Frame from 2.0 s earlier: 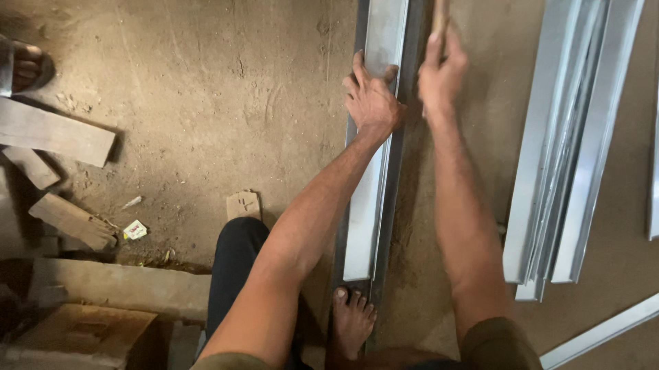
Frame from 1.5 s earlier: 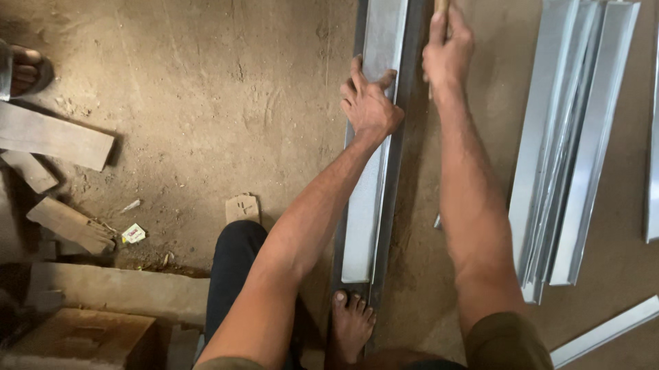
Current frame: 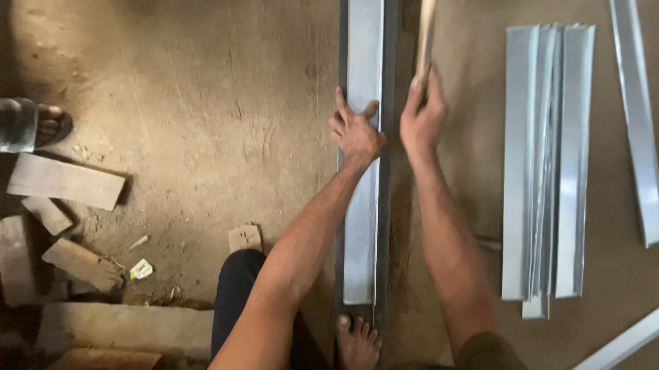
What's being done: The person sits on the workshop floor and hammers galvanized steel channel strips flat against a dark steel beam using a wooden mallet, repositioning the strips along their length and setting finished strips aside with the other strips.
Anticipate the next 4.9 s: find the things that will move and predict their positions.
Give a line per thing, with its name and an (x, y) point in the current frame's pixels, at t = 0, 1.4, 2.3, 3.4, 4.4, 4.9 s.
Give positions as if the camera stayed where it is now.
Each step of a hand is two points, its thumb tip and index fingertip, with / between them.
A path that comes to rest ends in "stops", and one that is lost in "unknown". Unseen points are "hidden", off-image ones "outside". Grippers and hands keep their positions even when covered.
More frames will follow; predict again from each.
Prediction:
wooden mallet: (426, 23) (412, 24) (429, 29) (409, 45) (415, 111) (414, 69)
left hand: (374, 142)/(378, 104) (380, 143)/(379, 106) (385, 145)/(381, 108) (385, 168)/(381, 136) stops
right hand: (416, 68)/(427, 47) (416, 82)/(423, 64) (417, 92)/(424, 74) (419, 111)/(426, 99) (417, 177)/(426, 163) (420, 139)/(427, 126)

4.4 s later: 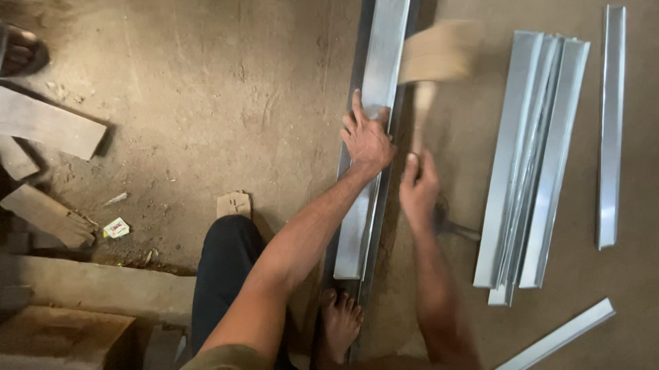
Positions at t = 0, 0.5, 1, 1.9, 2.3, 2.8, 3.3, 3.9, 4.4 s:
wooden mallet: (426, 84) (432, 41) (443, 101) (438, 84) (441, 156) (438, 104) (439, 149) (435, 211) (437, 133)
galvanized steel channel strip: (371, 128) (372, 127) (376, 129) (374, 131) (377, 134) (377, 130) (377, 130) (390, 149) (379, 133)
left hand: (386, 144)/(387, 112) (389, 144)/(388, 111) (381, 175)/(384, 148) (382, 176)/(385, 146) (380, 196)/(383, 170) (374, 203)/(382, 175) (378, 202)/(380, 175) (359, 172)/(377, 148) (377, 226)/(378, 194)
right hand: (419, 150)/(429, 138) (427, 113)/(434, 102) (421, 166)/(430, 153) (424, 161)/(425, 153) (418, 210)/(426, 197) (422, 176)/(431, 163) (414, 207)/(421, 195) (419, 259)/(406, 247) (421, 203)/(423, 195)

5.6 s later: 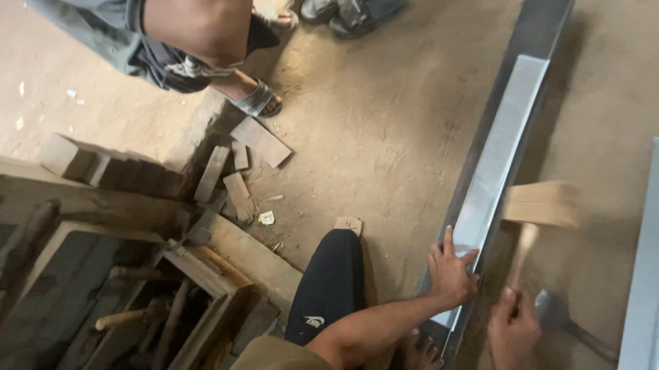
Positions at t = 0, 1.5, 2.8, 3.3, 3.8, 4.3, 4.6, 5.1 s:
wooden mallet: (530, 228) (529, 227) (512, 269) (517, 312) (526, 286) (526, 343) (521, 308) outside
galvanized steel channel strip: (490, 183) (489, 204) (485, 213) (484, 219) (485, 214) (482, 228) (478, 235) (474, 251)
left hand: (473, 278)/(475, 252) (470, 299)/(477, 273) (456, 331)/(467, 303) (455, 336)/(464, 310) (455, 343)/(461, 315) (454, 350)/(459, 324) (454, 352)/(458, 327) (446, 347)/(449, 332)
right hand: (503, 291)/(505, 290) (514, 293)/(522, 286) (497, 333)/(506, 322) (488, 365)/(500, 361) (497, 342)/(507, 334) outside (491, 358)/(502, 349) outside

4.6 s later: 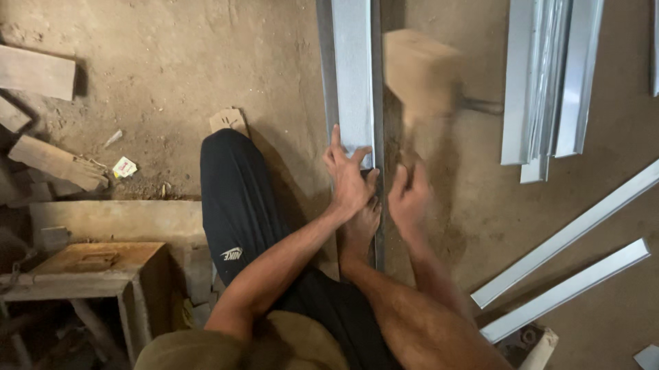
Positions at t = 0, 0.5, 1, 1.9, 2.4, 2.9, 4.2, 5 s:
wooden mallet: (416, 103) (425, 168) (421, 123) (397, 141) (408, 192) (415, 198) (414, 164) (404, 245)
galvanized steel channel strip: (353, 43) (356, 68) (355, 63) (358, 72) (358, 81) (357, 88) (360, 89) (368, 41)
left hand: (375, 176)/(370, 153) (366, 177)/(364, 162) (371, 187)/(370, 164) (350, 180)/(351, 158) (345, 177)/(347, 156) (345, 175)/(340, 148) (340, 169)/(340, 141) (389, 103)/(365, 54)
right hand: (404, 166)/(410, 152) (404, 219)/(408, 215) (406, 193)/(411, 185) (398, 211)/(404, 205) (401, 242)/(402, 245) (402, 243)/(405, 244) (399, 223)/(400, 220) (358, 217)/(355, 195)

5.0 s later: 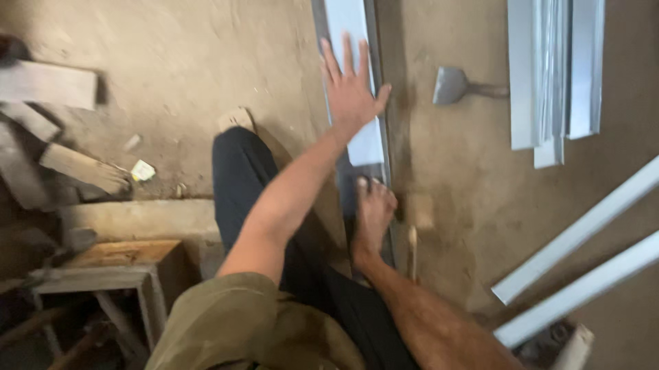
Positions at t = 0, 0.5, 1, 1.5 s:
wooden mallet: (415, 228) (421, 233) (441, 201) outside
galvanized steel channel strip: (350, 43) (350, 43) outside outside
right hand: (367, 203)/(362, 180) (374, 194)/(375, 172) (362, 176)/(378, 182) outside

